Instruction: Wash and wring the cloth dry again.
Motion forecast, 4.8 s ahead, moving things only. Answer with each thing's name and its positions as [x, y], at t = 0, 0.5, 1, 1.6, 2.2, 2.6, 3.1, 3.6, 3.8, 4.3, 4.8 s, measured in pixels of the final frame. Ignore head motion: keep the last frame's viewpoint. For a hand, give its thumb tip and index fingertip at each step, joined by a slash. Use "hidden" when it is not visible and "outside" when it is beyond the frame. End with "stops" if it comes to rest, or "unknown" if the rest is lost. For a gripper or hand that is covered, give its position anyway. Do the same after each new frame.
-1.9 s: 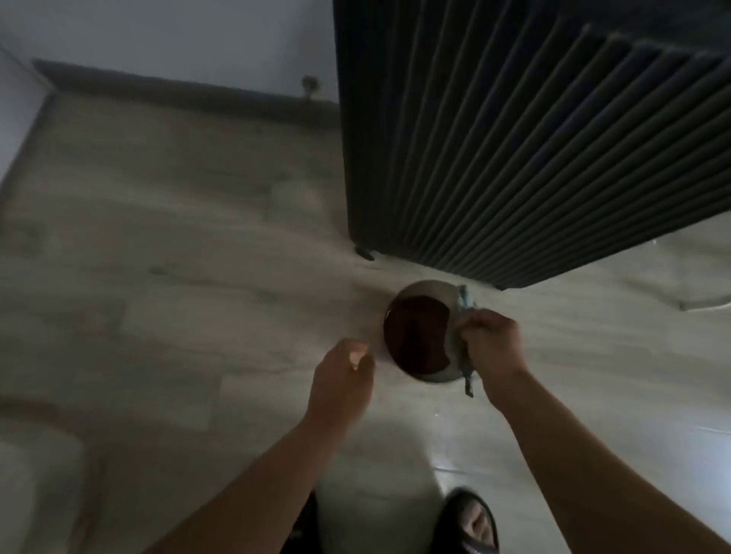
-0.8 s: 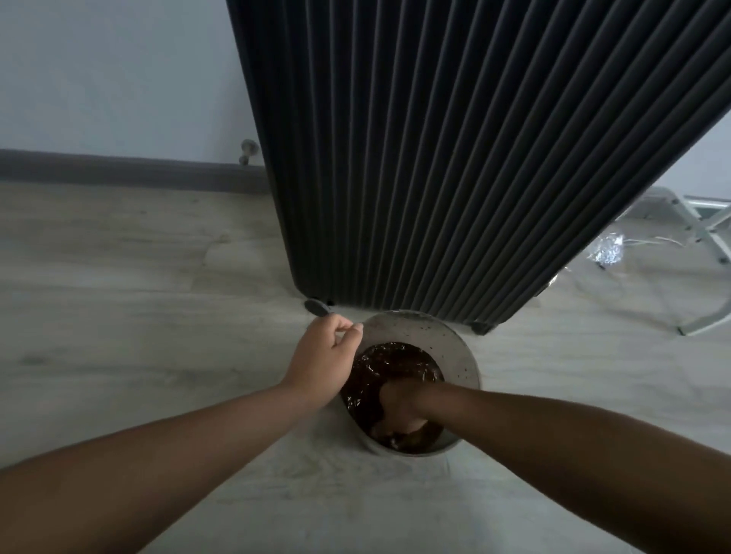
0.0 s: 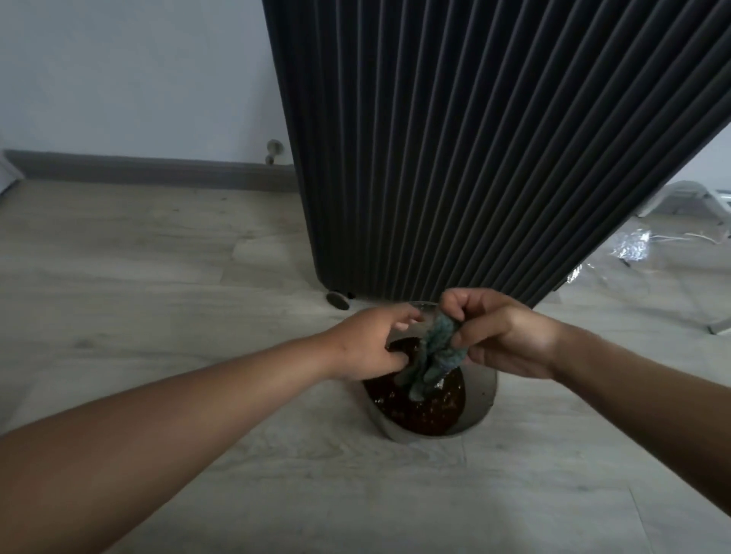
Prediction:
teal cleaning cloth: [433, 358] [460, 354] [439, 351] [416, 347] [397, 347] [411, 347] [413, 356] [409, 375] [409, 382] [419, 390] [404, 342]
left hand: [408, 355]/[428, 315] [398, 333]/[412, 341] [382, 337]/[397, 340] [447, 355]/[432, 338] [392, 324]/[400, 313] [382, 292]/[387, 312] [404, 312]/[420, 322] [414, 314]/[450, 325] [417, 322]/[442, 330] [421, 347]/[444, 355] [357, 281]/[390, 303]
right hand: [455, 346]/[459, 318] [445, 322]/[438, 318] [416, 397]/[401, 396] [444, 318]/[418, 297] [410, 381]/[395, 369] [447, 342]/[445, 335] [416, 303]/[412, 326] [417, 309]/[416, 312] [435, 311]/[409, 335] [432, 337]/[414, 351] [441, 301]/[387, 339]

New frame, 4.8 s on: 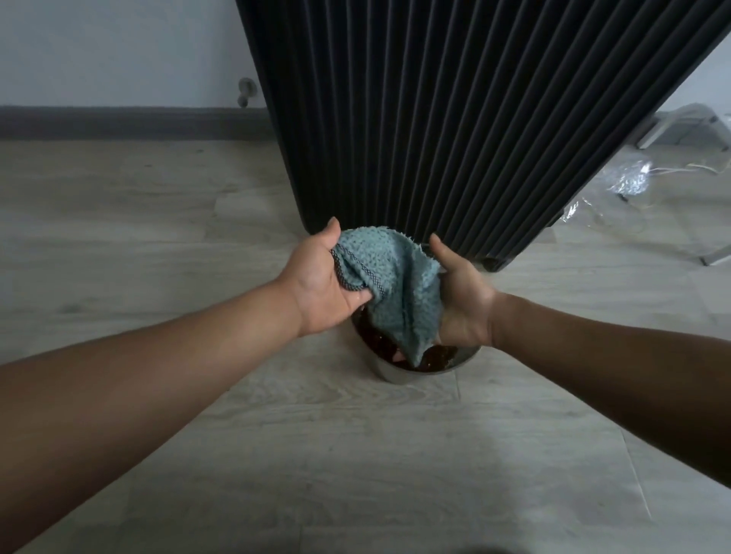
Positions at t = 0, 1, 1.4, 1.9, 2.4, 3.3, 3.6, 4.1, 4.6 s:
teal cleaning cloth: [395, 283] [391, 318] [401, 320] [409, 298] [422, 299] [443, 303] [426, 287] [427, 305] [434, 261]
left hand: [342, 221]/[379, 245] [395, 284]/[431, 293] [402, 304]/[434, 306] [379, 313]/[393, 286] [405, 321]/[409, 278] [415, 320]/[445, 305] [433, 319]/[404, 296] [410, 304]/[403, 310] [342, 280]/[348, 301]
right hand: [432, 239]/[377, 282] [414, 273]/[411, 283] [422, 284]/[408, 284] [421, 262]/[403, 274] [411, 248]/[382, 279] [430, 281]/[429, 284] [418, 268]/[392, 267] [403, 278]/[379, 292] [410, 230]/[410, 253]

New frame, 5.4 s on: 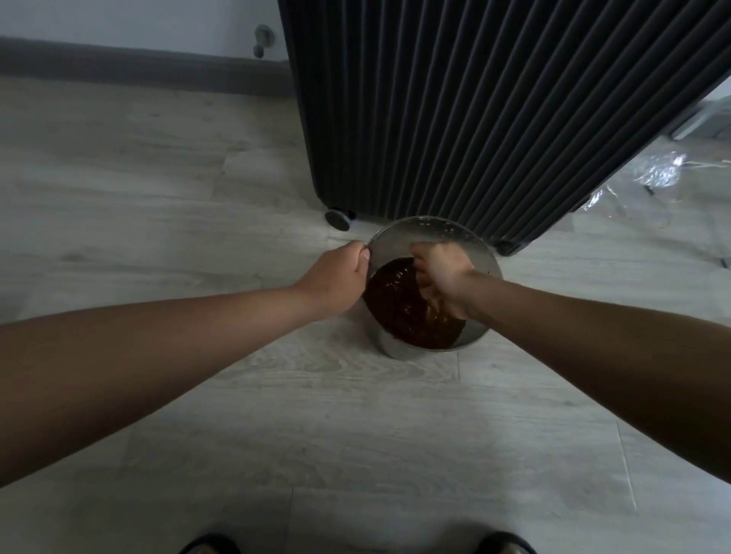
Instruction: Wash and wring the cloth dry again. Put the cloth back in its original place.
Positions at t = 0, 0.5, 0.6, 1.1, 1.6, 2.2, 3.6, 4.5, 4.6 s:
left hand: [365, 247]/[364, 268] [365, 248]/[364, 270] [364, 246]/[363, 269] [366, 222]/[372, 239] unknown
right hand: [417, 251]/[423, 268] [419, 204]/[439, 237] [417, 215]/[428, 246] [443, 202]/[426, 232] unknown

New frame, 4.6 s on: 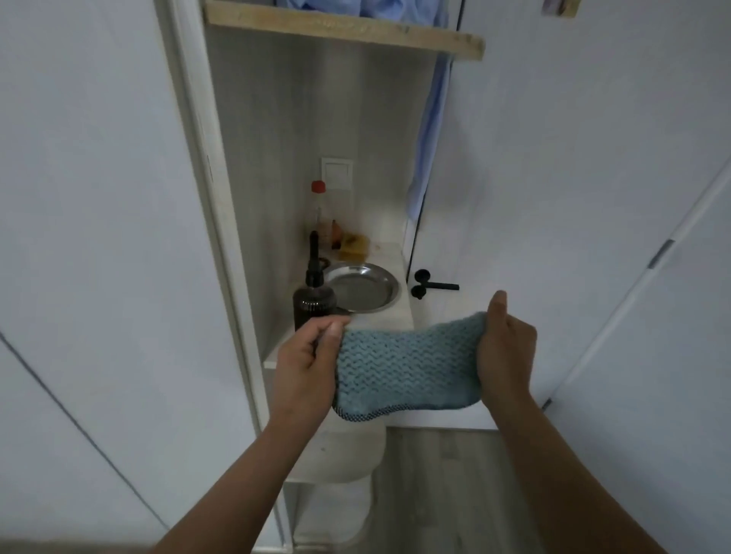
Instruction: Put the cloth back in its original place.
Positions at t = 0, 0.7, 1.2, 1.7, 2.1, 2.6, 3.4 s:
teal cleaning cloth: [408, 368] [381, 370] [382, 385] [369, 400] [367, 396] [356, 391] [377, 345]
left hand: [334, 325]/[353, 324] [303, 346]/[314, 337] [344, 345]/[354, 323] [361, 380]/[360, 340] [379, 387]/[364, 352] [329, 352]/[332, 322] [362, 353]/[361, 317]
right hand: [501, 291]/[495, 337] [446, 330]/[451, 360] [412, 335]/[421, 357] [376, 349]/[370, 325] [366, 345]/[366, 338] [382, 369]/[383, 359] [387, 349]/[383, 322]

